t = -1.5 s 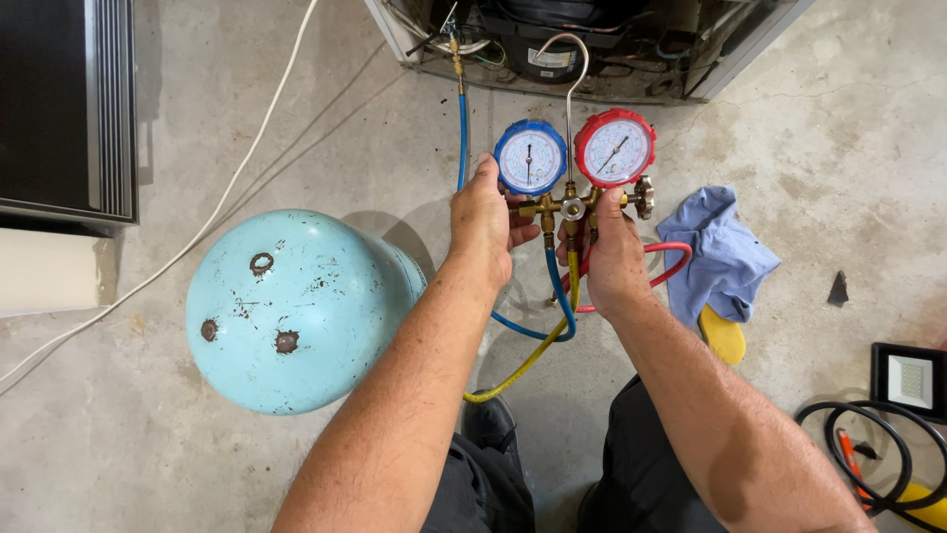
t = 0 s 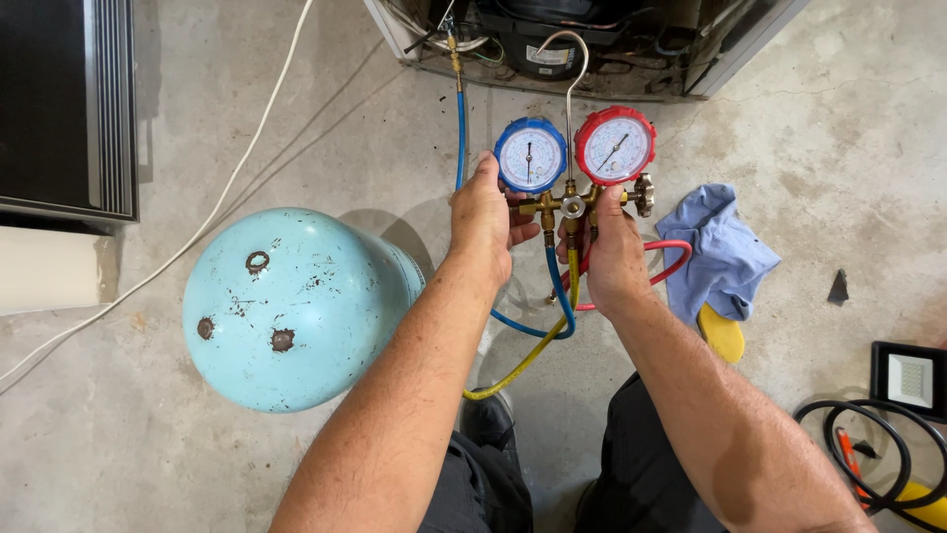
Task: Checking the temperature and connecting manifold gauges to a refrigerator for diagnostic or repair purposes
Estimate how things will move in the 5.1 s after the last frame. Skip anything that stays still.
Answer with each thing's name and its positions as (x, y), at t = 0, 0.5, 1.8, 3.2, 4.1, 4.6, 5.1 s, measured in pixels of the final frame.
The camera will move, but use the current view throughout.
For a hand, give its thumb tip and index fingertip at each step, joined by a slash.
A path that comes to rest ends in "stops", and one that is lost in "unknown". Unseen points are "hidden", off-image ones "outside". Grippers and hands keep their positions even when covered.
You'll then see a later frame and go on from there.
manifold gauge set with hoses: (573, 192) (572, 191) (567, 180) (550, 181) (546, 185) (515, 141) (515, 141)
left hand: (487, 152)/(510, 183) (487, 152)/(509, 182) (486, 134)/(503, 161) (409, 35)/(433, 28) (433, 60)/(438, 65) (433, 76)/(430, 74) (461, 103)/(449, 103)
right hand: (625, 187)/(569, 226) (623, 187)/(568, 225) (619, 175)/(569, 215) (564, 189)/(558, 213) (567, 199)/(572, 210) (507, 67)/(505, 34) (493, 42)/(484, 6)

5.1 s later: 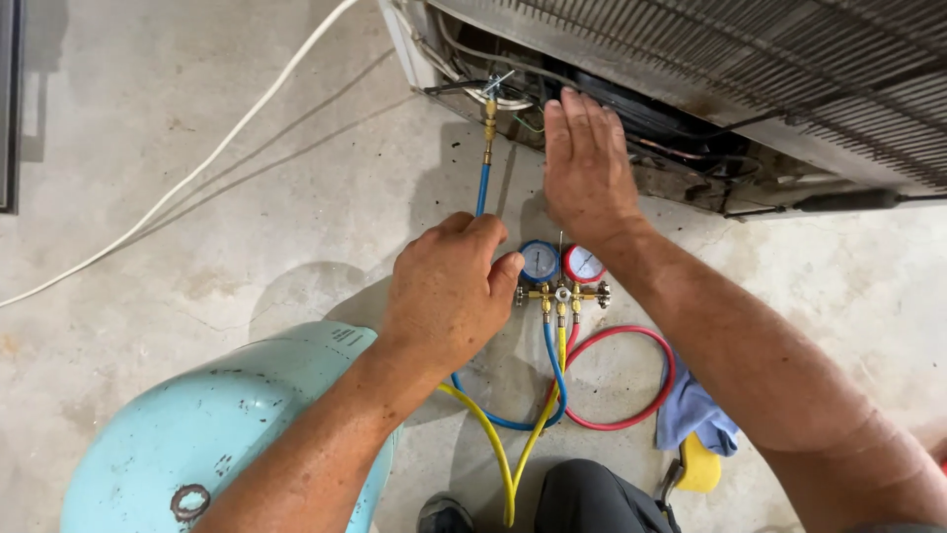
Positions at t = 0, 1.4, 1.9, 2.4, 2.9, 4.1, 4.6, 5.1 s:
left hand: (514, 260)/(497, 253) (530, 268)/(509, 267) (534, 276)/(512, 272) (540, 287)/(517, 281) (549, 291)/(527, 282) (552, 298)/(536, 289) (551, 287)/(533, 280) (554, 288)/(532, 275)
right hand: (552, 147)/(554, 107) (512, 152)/(549, 80) (519, 130)/(552, 79) (527, 124)/(550, 86) (542, 131)/(550, 90) (542, 132)/(545, 105) (546, 141)/(552, 91) (549, 184)/(561, 167)

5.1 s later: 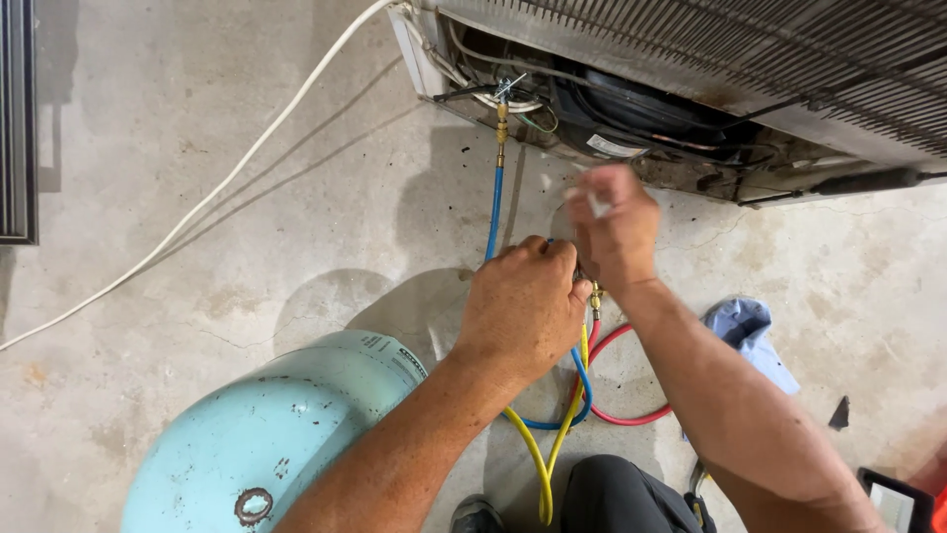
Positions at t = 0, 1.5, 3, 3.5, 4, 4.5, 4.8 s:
right hand: (568, 185)/(579, 168) (681, 148)/(664, 163) (799, 149)/(752, 167) (804, 146)/(749, 175) (790, 143)/(752, 164) (786, 153)/(752, 180) (711, 179)/(748, 157)

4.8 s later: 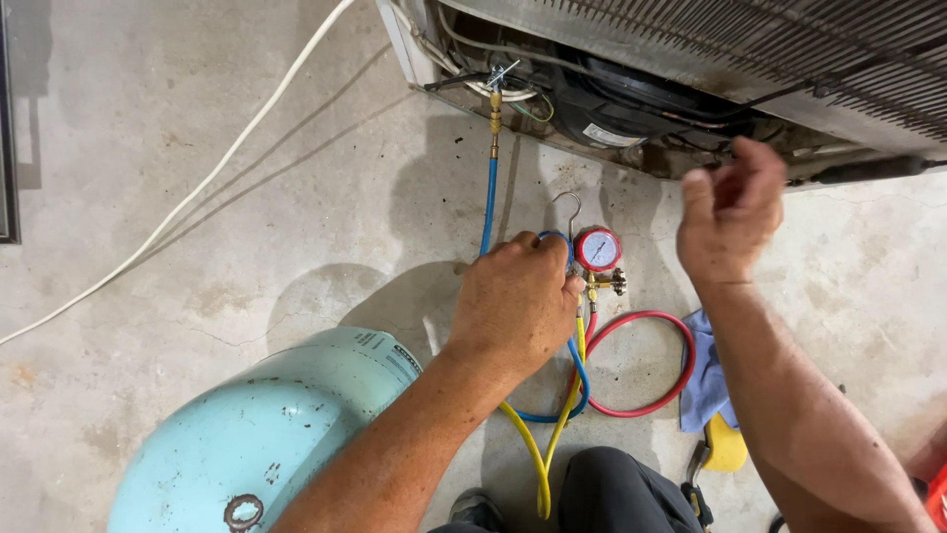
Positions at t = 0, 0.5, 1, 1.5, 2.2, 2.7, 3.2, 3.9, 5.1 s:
right hand: (708, 168)/(746, 145) (574, 150)/(598, 89) (560, 141)/(584, 90) (561, 127)/(581, 91) (574, 113)/(575, 93) (574, 117)/(575, 92) (582, 131)/(584, 89) (647, 127)/(641, 145) (676, 146)/(692, 157)

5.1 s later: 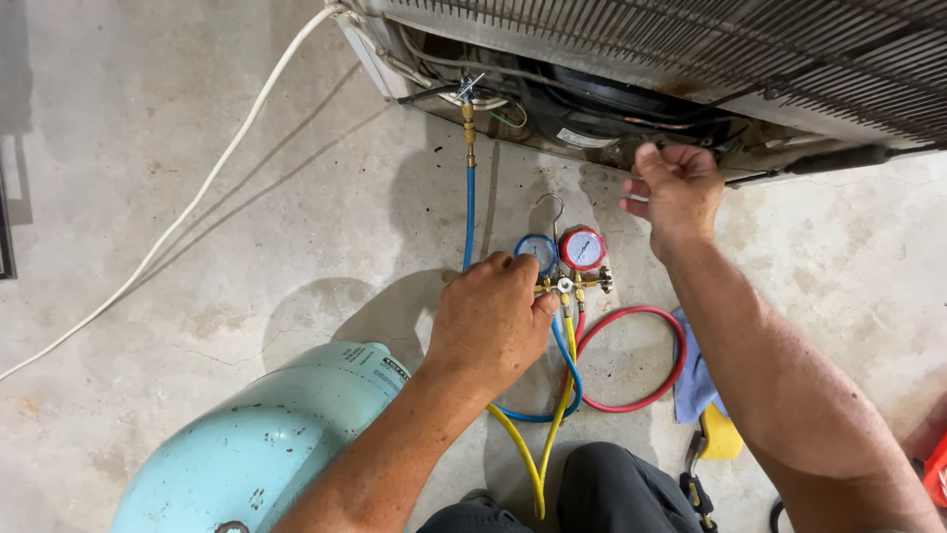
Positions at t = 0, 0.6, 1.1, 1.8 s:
right hand: (646, 142)/(664, 151) (724, 152)/(756, 132) (715, 148)/(753, 126) (661, 218)/(693, 195)

